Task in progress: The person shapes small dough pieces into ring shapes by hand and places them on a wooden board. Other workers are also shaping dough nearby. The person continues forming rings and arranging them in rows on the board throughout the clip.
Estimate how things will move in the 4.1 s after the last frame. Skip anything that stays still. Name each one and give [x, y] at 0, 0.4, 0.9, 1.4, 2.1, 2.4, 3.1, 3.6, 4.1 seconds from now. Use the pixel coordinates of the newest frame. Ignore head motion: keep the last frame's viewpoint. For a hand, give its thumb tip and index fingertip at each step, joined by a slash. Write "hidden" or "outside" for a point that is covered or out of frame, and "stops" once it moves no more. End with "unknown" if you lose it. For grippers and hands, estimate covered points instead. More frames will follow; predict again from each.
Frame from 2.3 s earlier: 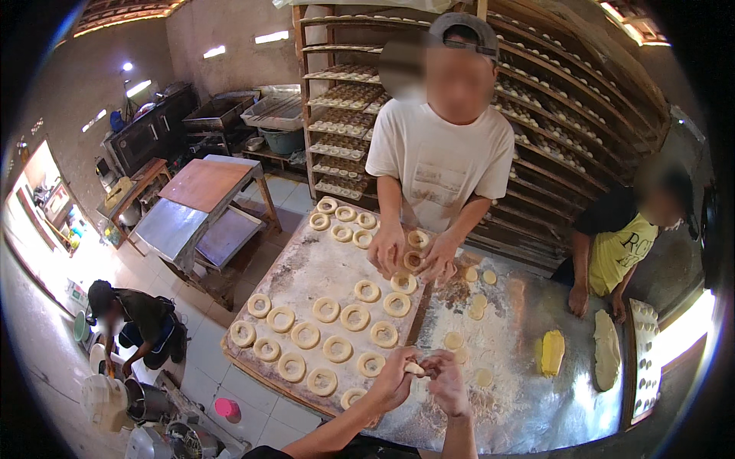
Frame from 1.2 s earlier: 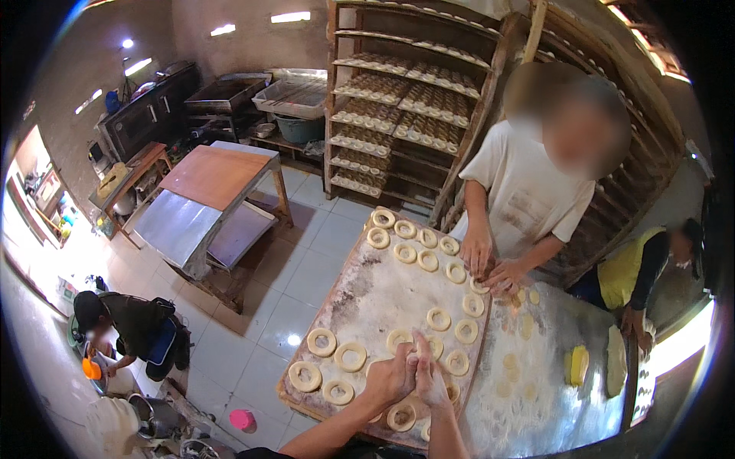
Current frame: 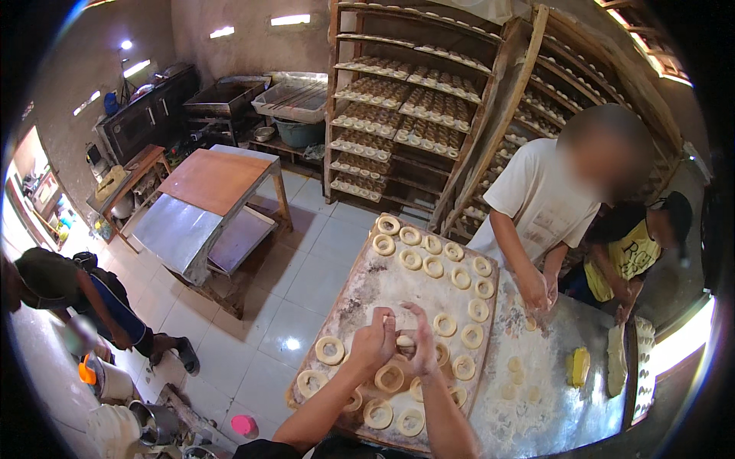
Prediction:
dough ring: [404, 341] [393, 335] [382, 329] [377, 333] stops
dough ring: hidden hidden hidden hidden [523, 395] [518, 386] [475, 379] [405, 349] [365, 319]
left hand: [395, 321]/[390, 317] [374, 298]/[361, 284] [372, 330]/[364, 302] [418, 347]/[420, 330] [521, 399]/[517, 392] [507, 389]/[522, 370] [456, 362]/[452, 355] [400, 342]/[400, 339] [366, 316]/[361, 307]
right hand: [411, 324]/[405, 303] [387, 308]/[411, 288] [381, 335]/[396, 298] [502, 391]/[507, 388] [514, 396]/[527, 377] [512, 393]/[516, 372] [482, 366]/[463, 343] [427, 345]/[409, 327] [377, 309]/[372, 291]

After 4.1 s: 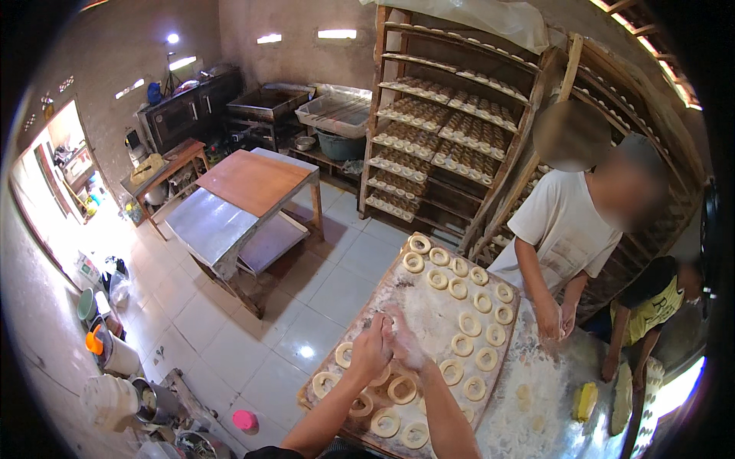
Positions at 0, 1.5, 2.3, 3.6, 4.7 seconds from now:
dough ring: [388, 329] [369, 330] stops
dough ring: hidden [534, 405] [578, 423] [474, 354] [447, 330]
left hand: [389, 327]/[385, 318] [496, 402]/[500, 392] [537, 414]/[544, 401] [455, 354]/[454, 350] [417, 329]/[418, 300]
right hand: [400, 321]/[398, 304] [514, 404]/[524, 401] [534, 416]/[547, 394] [470, 356]/[463, 337] [435, 337]/[457, 317]

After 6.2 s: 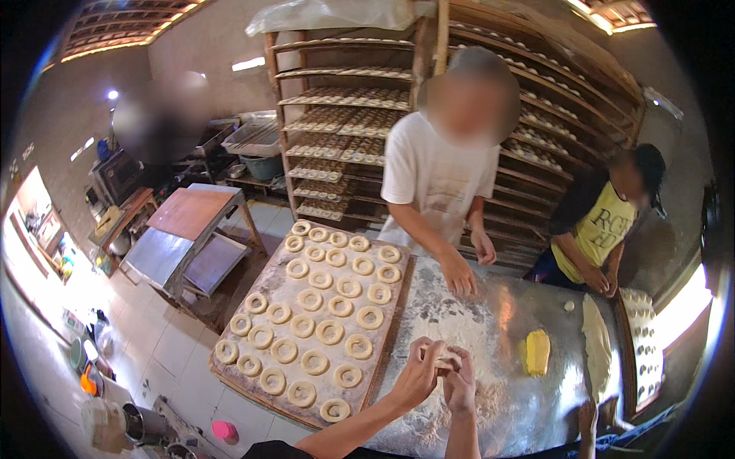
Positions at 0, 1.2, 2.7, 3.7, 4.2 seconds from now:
dough ring: [443, 359] [306, 294] [287, 291] stops
dough ring: hidden hidden [425, 351] [419, 360] [327, 331]
left hand: [434, 365]/[438, 346] [296, 290]/[295, 282] [411, 353]/[411, 344] [414, 358]/[413, 338] [322, 324]/[321, 318]
right hand: [449, 370]/[451, 347] [296, 283]/[300, 273] [427, 353]/[437, 344] [437, 345]/[430, 336] [348, 314]/[335, 307]

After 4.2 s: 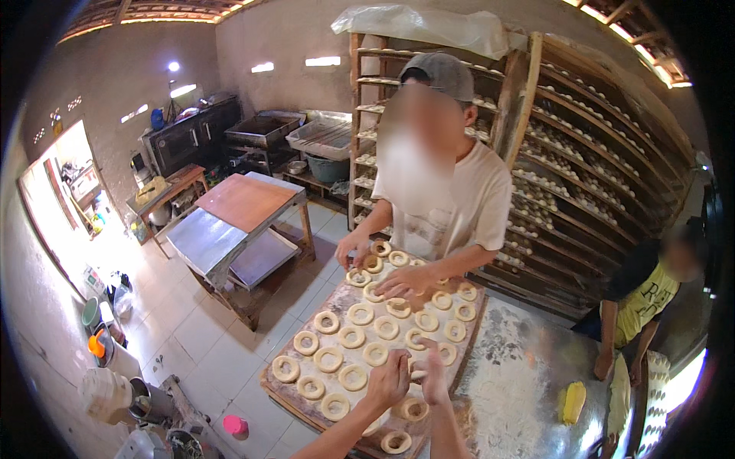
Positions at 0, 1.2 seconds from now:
dough ring: [411, 367] [361, 279]
left hand: [406, 359]/[404, 352] [345, 288]/[333, 273]
right hand: [437, 353]/[419, 342] [363, 292]/[386, 274]

